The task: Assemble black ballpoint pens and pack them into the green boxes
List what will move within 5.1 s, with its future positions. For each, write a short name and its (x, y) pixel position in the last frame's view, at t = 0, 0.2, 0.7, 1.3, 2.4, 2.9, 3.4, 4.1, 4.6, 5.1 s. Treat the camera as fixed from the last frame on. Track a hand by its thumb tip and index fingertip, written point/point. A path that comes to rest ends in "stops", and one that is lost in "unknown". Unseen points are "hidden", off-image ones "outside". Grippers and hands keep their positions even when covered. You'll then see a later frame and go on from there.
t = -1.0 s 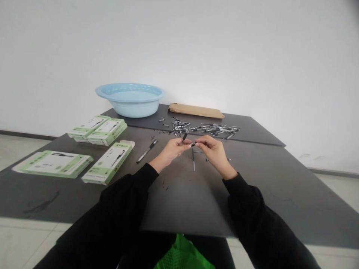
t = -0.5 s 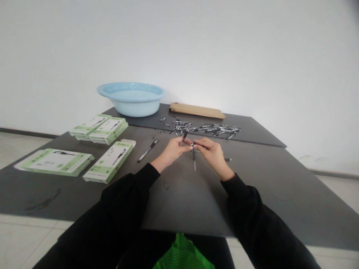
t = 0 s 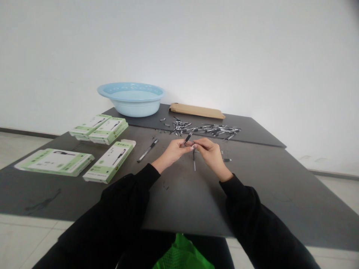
clear pen with black grip: (186, 141) (186, 142) (186, 142) (186, 141) (182, 143) (182, 143) (183, 144) (178, 140) (180, 143) (182, 142)
left hand: (195, 149)/(194, 147) (196, 147)/(195, 147) (195, 147)/(195, 147) (197, 150)/(196, 148) (194, 147)/(191, 149) (194, 146)/(194, 145) (194, 148)/(195, 146) (189, 139)/(185, 140) (191, 144)/(189, 143) (193, 146)/(194, 144)

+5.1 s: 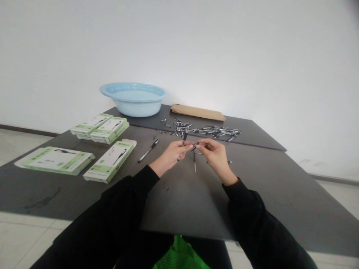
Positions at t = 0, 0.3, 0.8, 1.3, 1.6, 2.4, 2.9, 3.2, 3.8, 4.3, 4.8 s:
clear pen with black grip: (183, 143) (187, 145) (187, 144) (186, 144) (186, 143) (184, 143) (180, 147) (183, 148) (183, 148) (187, 151) (186, 146)
left hand: (195, 147)/(195, 145) (197, 149)/(196, 150) (197, 149)/(197, 149) (197, 148)/(197, 147) (197, 148)/(197, 146) (194, 150)/(193, 150) (193, 149)/(190, 152) (194, 151)/(189, 155) (192, 144)/(192, 151) (194, 145)/(194, 154) (194, 146)/(191, 155)
right hand: (197, 146)/(198, 143) (197, 146)/(197, 143) (198, 146)/(197, 145) (198, 147)/(196, 145) (197, 147)/(195, 145) (195, 149)/(193, 148) (189, 155)/(192, 146) (191, 154)/(191, 149) (191, 152)/(189, 149) (191, 152)/(190, 151) (193, 152)/(191, 152)

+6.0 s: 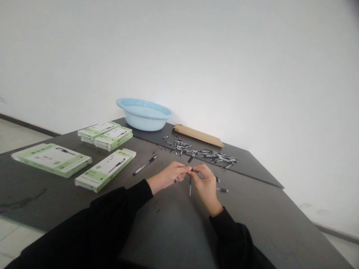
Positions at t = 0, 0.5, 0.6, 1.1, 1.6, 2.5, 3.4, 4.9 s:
clear pen with black grip: (186, 165) (174, 156) (176, 156) (180, 160) (179, 157) (168, 160) (152, 153) (151, 150)
clear pen cap with black clip: (192, 170) (187, 172) (183, 175) (177, 178) (179, 182) stops
left hand: (193, 168)/(187, 175) (185, 154)/(184, 162) (184, 152)/(184, 162) (185, 157)/(185, 167) (182, 157)/(183, 161) (173, 158)/(170, 168) (154, 151)/(155, 159) (153, 149)/(155, 156)
right hand: (191, 171)/(191, 173) (187, 174)/(184, 173) (184, 177)/(180, 175) (181, 181)/(175, 176) (211, 161)/(205, 160) (218, 144)/(215, 145) (167, 139)/(164, 137) (174, 135)/(172, 137)

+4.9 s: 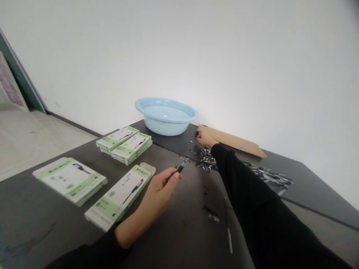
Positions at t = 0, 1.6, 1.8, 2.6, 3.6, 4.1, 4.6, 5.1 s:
clear pen with black grip: (176, 173) (172, 169) (172, 167) (235, 232) (237, 245) (238, 249) (235, 248) (234, 264)
clear pen cap with black clip: hidden hidden (198, 133) (276, 222) hidden hidden hidden hidden
left hand: (179, 174)/(182, 181) (175, 169)/(178, 176) (174, 168)/(176, 175) (246, 241)/(241, 244) (248, 246)/(245, 257) (252, 249)/(246, 250) (247, 242)/(240, 245) (244, 241)/(246, 255)

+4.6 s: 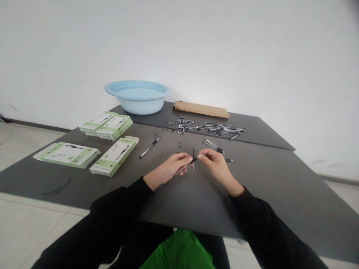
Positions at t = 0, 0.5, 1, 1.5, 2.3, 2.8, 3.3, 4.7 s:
clear pen with black grip: (188, 164) (187, 171) (188, 166) (190, 163) (189, 159) (191, 161) (192, 161) (148, 140)
clear pen cap with black clip: hidden hidden hidden hidden (214, 149) (212, 148) (207, 152) hidden
left hand: (193, 158)/(192, 164) (192, 159)/(196, 167) (193, 159)/(195, 170) (192, 159)/(191, 165) (189, 159)/(190, 164) (192, 161)/(192, 166) (191, 161)/(192, 165) (146, 144)/(145, 140)
right hand: (198, 156)/(199, 157) (198, 157)/(198, 159) (201, 154)/(201, 157) (202, 154)/(202, 156) (214, 149)/(212, 141) (214, 148)/(216, 145) (208, 151)/(209, 148) (202, 165)/(194, 165)

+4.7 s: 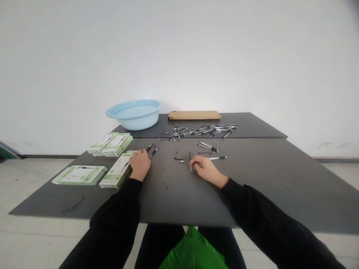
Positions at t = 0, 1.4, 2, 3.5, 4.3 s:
pair of clear pen barrels with black grips: (208, 146) (207, 146) (194, 153) stops
thin pen ink refill: (205, 153) (205, 153) hidden (209, 142) (212, 143)
left hand: (146, 156)/(145, 152) (184, 150)/(187, 147) (193, 155)/(194, 148) (197, 160)/(197, 161) (195, 159)/(196, 159)
right hand: (197, 165)/(190, 167) (212, 147)/(212, 147) (200, 150)/(199, 152) (209, 138)/(211, 137) (218, 133)/(214, 140)

